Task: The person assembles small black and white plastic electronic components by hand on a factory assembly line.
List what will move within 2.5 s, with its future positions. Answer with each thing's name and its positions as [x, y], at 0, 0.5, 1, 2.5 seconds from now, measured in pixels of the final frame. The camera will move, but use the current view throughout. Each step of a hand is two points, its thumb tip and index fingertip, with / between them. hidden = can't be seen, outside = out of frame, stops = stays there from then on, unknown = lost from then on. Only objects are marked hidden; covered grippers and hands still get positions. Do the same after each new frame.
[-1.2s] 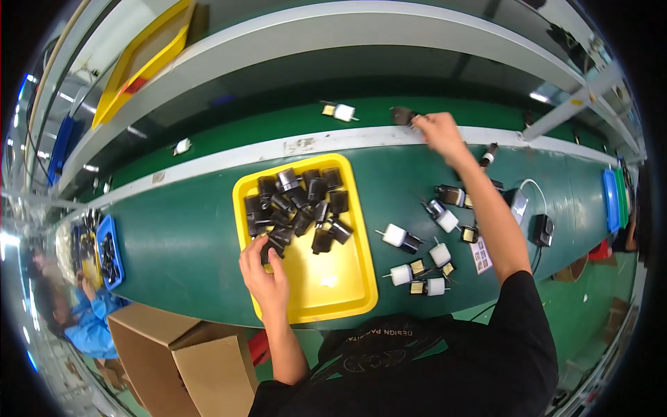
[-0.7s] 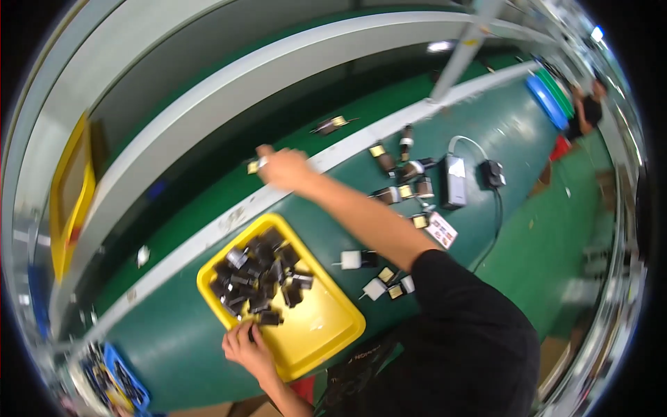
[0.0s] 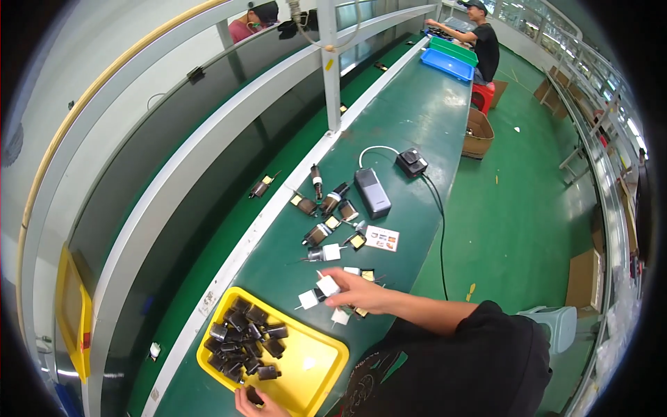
white and black plastic component: [328, 286] [340, 305] [373, 282] [339, 287]
black translucent plastic cap: [254, 396] [278, 369] [285, 354] [322, 301]
left hand: [254, 387]/[243, 387] [286, 372]/[260, 359] [283, 359]/[271, 344] [335, 312]/[303, 293]
right hand: [326, 301]/[320, 282] [338, 297]/[332, 306] [374, 280]/[362, 279] [342, 313]/[328, 279]

